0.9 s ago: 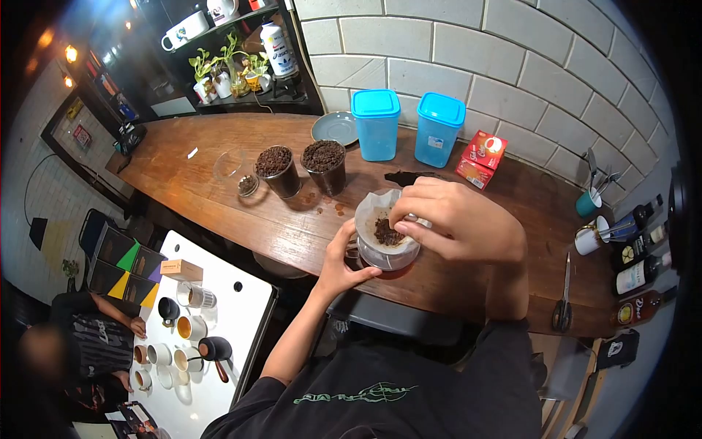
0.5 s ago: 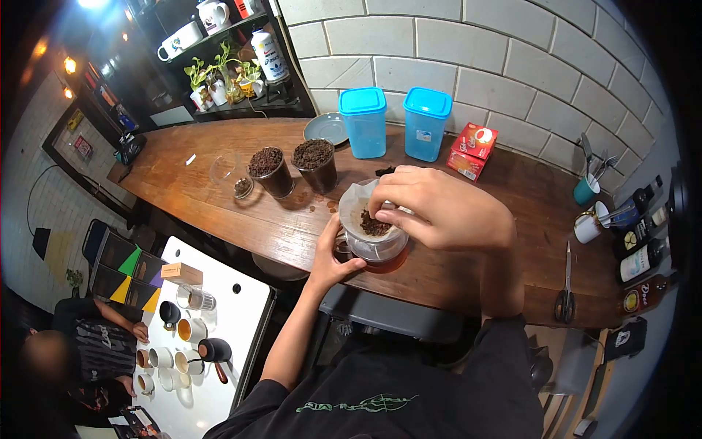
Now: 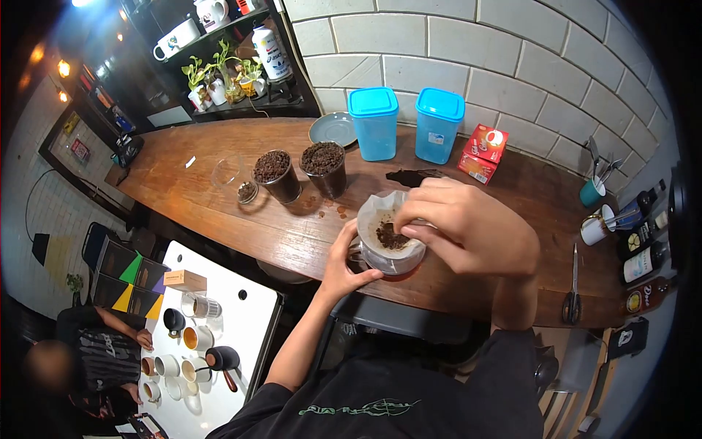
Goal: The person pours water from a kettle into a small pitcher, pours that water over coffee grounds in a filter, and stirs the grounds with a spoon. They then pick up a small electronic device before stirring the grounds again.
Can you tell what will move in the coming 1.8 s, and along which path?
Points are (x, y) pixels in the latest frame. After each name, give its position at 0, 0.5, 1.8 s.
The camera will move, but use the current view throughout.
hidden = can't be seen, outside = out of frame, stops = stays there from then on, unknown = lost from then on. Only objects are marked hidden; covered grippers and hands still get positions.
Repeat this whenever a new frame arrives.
small metal spoon: (400, 228) (384, 218) (391, 224)

